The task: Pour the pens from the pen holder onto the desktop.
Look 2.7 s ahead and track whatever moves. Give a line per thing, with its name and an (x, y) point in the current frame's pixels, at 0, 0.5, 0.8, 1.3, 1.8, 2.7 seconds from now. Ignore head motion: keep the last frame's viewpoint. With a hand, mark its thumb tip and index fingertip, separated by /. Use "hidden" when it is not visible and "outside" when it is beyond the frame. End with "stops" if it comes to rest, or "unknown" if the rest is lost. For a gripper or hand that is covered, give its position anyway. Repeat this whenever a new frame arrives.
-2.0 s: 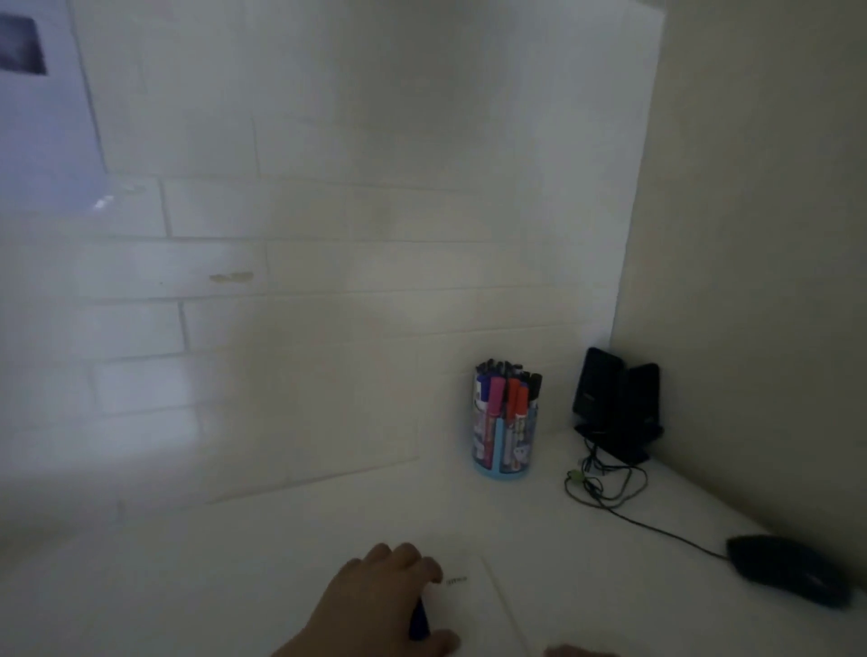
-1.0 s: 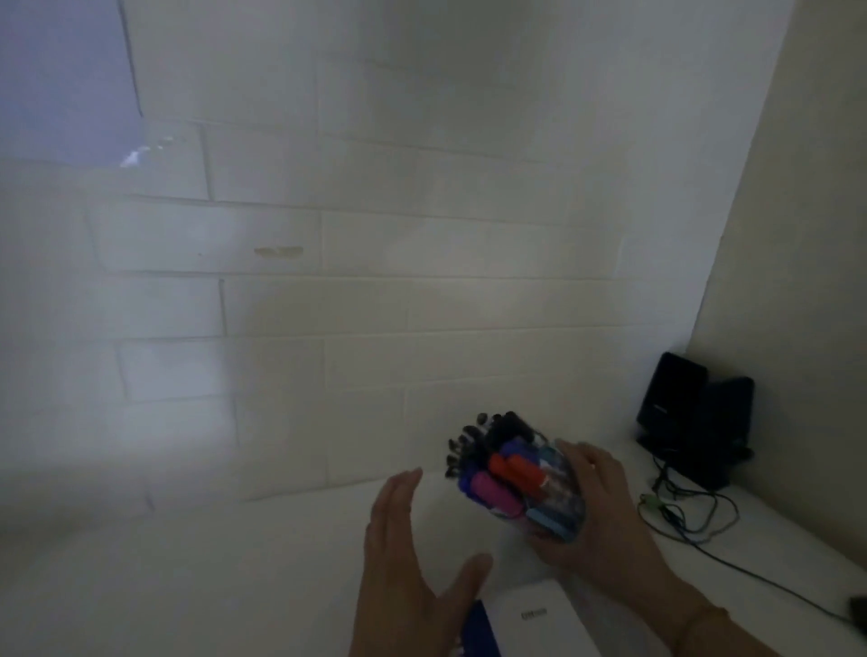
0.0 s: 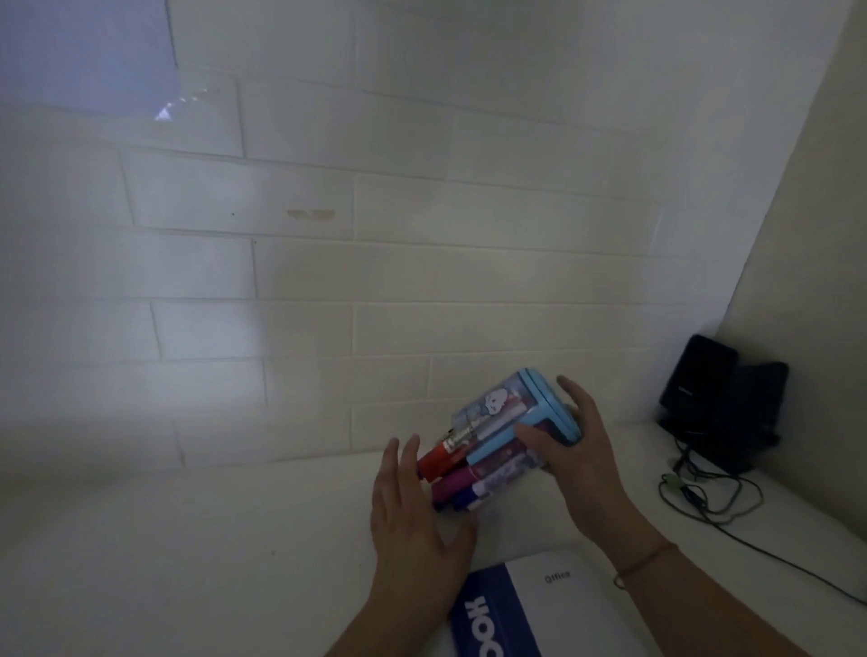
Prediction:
light blue pen holder: (515, 425) (542, 395) (567, 389) (625, 372) (647, 451) (625, 450)
bunch of assorted pens and markers: (458, 474) (457, 467) (437, 467) (438, 472) (437, 464) (433, 470)
blue whiteboard marker with blue lettering: hidden (476, 486) (500, 553) (479, 563) stops
pink double-ended marker: (467, 475) (472, 466) (485, 536) (475, 547) stops
left hand: (476, 510)/(420, 436) (478, 519)/(429, 441) (477, 525)/(450, 451) (511, 558)/(494, 481) (475, 541)/(479, 479) (467, 538)/(504, 502)
right hand: (514, 433)/(549, 379) (537, 394)/(570, 356) (566, 380)/(596, 353) (646, 357)/(649, 347) (664, 424)/(619, 430) (653, 478)/(654, 471)

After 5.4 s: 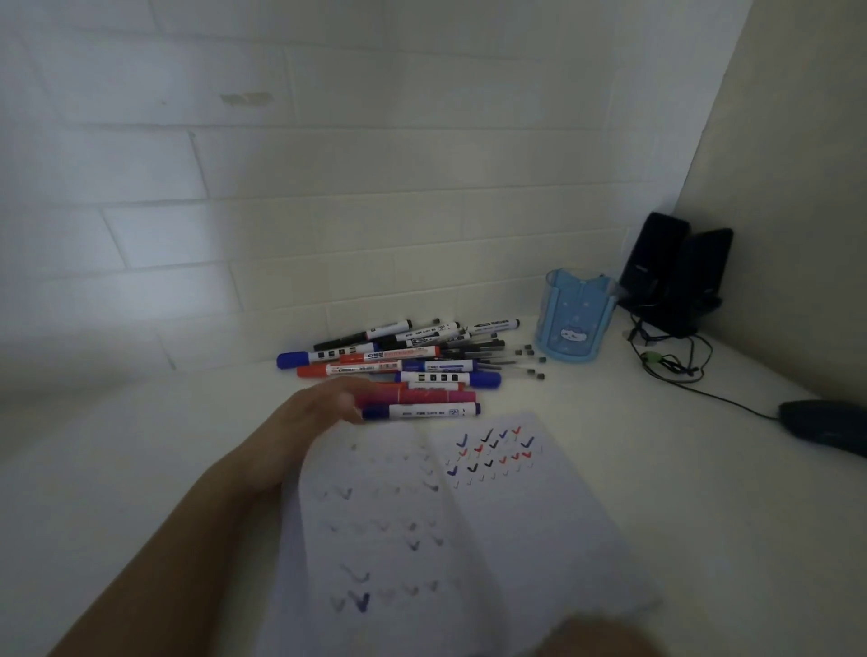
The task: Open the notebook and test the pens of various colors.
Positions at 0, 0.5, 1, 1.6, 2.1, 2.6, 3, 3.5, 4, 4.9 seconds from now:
notebook with blue and white cover: (461, 542) (459, 532) (505, 519) (526, 542) stops
blue whiteboard marker with blue lettering: (421, 410) (421, 410) (421, 410) (495, 400) (617, 464) (611, 481) (613, 482) hidden hidden (615, 481)
left hand: (368, 417)/(394, 418) (379, 480)/(418, 471) (539, 492)/(516, 454) (538, 465)/(536, 417) (578, 478)/(581, 457) (587, 495)/(578, 480) (593, 497)/(582, 483) unknown

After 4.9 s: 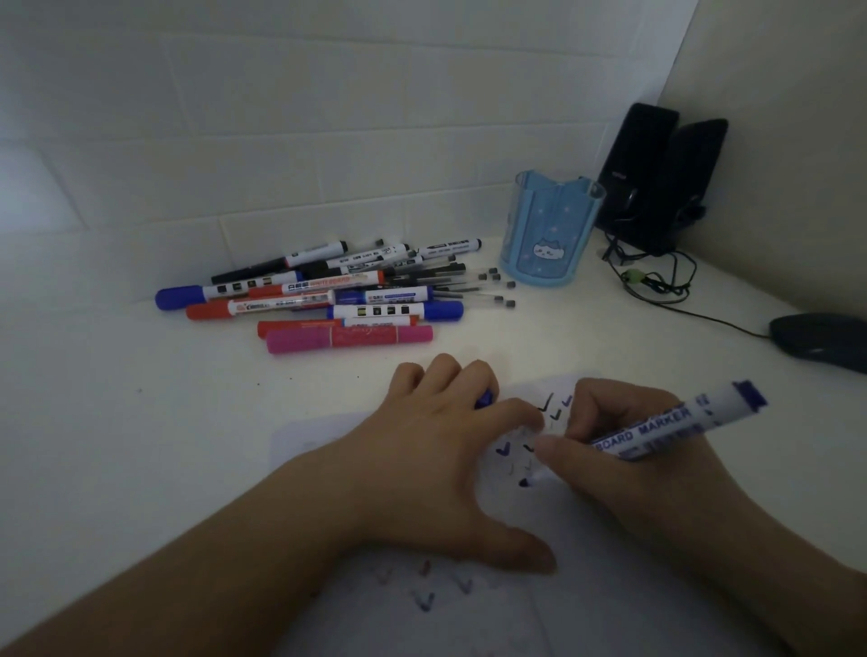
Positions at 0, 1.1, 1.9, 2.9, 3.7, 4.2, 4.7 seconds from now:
blue whiteboard marker with blue lettering: (648, 433) (663, 398) (617, 401) (589, 359) (579, 379) (699, 350) (732, 353)
pink double-ended marker: (349, 337) (349, 337) (349, 337) (349, 337) (349, 337) (356, 335) (668, 388)
left hand: (558, 555)/(551, 414) (510, 410)/(525, 346) (521, 413)/(545, 386) (508, 343)/(509, 385) (496, 318)/(472, 378) (347, 340)/(340, 318) (580, 411)/(570, 369)
right hand: (529, 444)/(580, 460) (661, 412)/(598, 378) (642, 405)/(600, 404) (649, 381)/(613, 365) (619, 376)/(597, 392) (710, 364)/(729, 346) (638, 428)/(624, 385)

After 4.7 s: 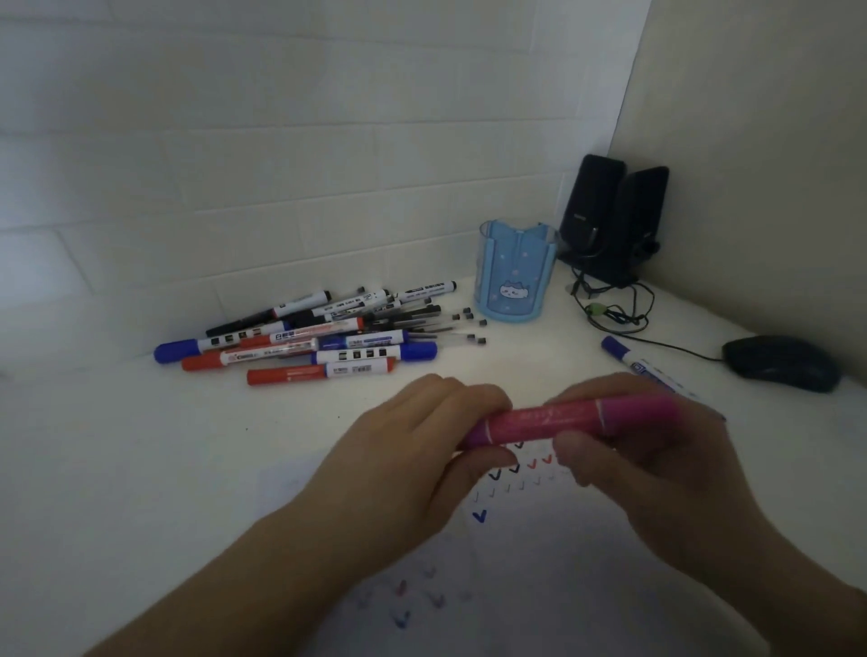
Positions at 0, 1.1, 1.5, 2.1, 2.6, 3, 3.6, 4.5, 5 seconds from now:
pink double-ended marker: (569, 419) (581, 463) (600, 443) (552, 436) (556, 438) (519, 463) (489, 528) (529, 464) (592, 488)
left hand: (514, 440)/(510, 403) (476, 441)/(477, 388) (489, 456)/(485, 394) (500, 456)/(505, 419) (518, 465)/(498, 423) (469, 418)/(487, 413) (407, 368)/(399, 431) (516, 464)/(502, 457) (529, 513)/(514, 435)
right hand: (555, 453)/(545, 416) (507, 477)/(536, 494) (509, 459)/(545, 458) (559, 443)/(528, 429) (591, 432)/(520, 417) (557, 462)/(529, 463) (496, 545)/(498, 537) (524, 483)/(539, 442) (640, 463)/(658, 457)

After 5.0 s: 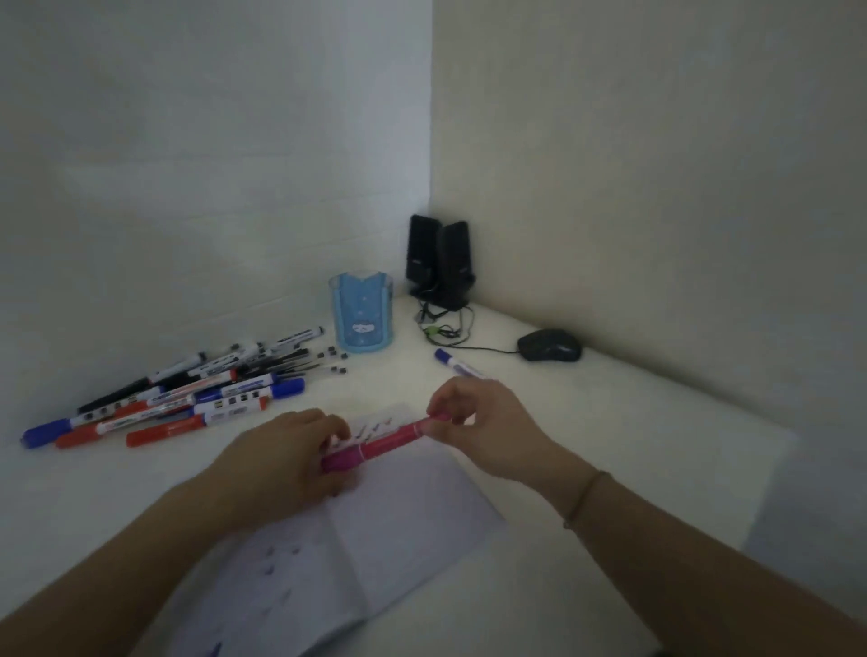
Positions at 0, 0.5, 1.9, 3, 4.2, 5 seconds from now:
pink double-ended marker: (381, 444) (793, 480) hidden hidden hidden hidden
blue marker with gold and red label: (237, 398) (237, 398) (237, 398) (233, 403) (403, 421) (397, 405)
left hand: (360, 479)/(352, 432) (726, 436)/(695, 418) (405, 440)/(396, 418) (256, 405)/(248, 380) (387, 428)/(387, 423) (321, 411)/(331, 400)
right hand: (418, 425)/(428, 418) outside (516, 404)/(517, 403) (409, 423)/(402, 419) (382, 437)/(407, 423) (386, 441)/(390, 422)

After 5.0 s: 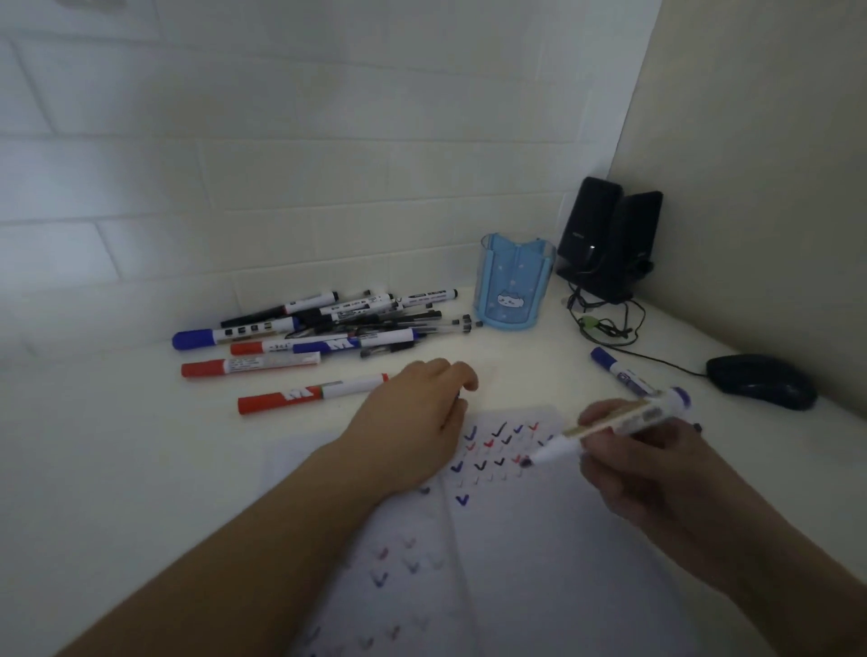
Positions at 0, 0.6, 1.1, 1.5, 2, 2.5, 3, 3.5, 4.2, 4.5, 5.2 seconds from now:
blue marker with gold and red label: (607, 427) (536, 466) (563, 437) (588, 407) (595, 405) (627, 397) (680, 342) (670, 379) (690, 361) stops
slim blue and white marker: (355, 341) (355, 341) (355, 341) (355, 341) (355, 341) (355, 341) (355, 341) (355, 341) (418, 319) (559, 410) (592, 422)
left hand: (467, 392)/(478, 380) (474, 400)/(492, 385) (464, 399)/(502, 353) (502, 409)/(506, 370) (514, 380)/(527, 390) (522, 371)/(530, 396) (411, 340)/(407, 313) (321, 364)/(327, 350) (380, 325)/(383, 309) (536, 413)/(536, 388) (519, 412)/(521, 408)
right hand: (591, 478)/(574, 441) (510, 477)/(526, 481) (534, 444)/(557, 436) (607, 410)/(577, 407) (611, 416)/(561, 401) (604, 414)/(561, 405) (675, 376)/(682, 364) (670, 398)/(677, 396) (640, 385)/(654, 362) (571, 427)/(576, 377) (597, 452)/(595, 411)

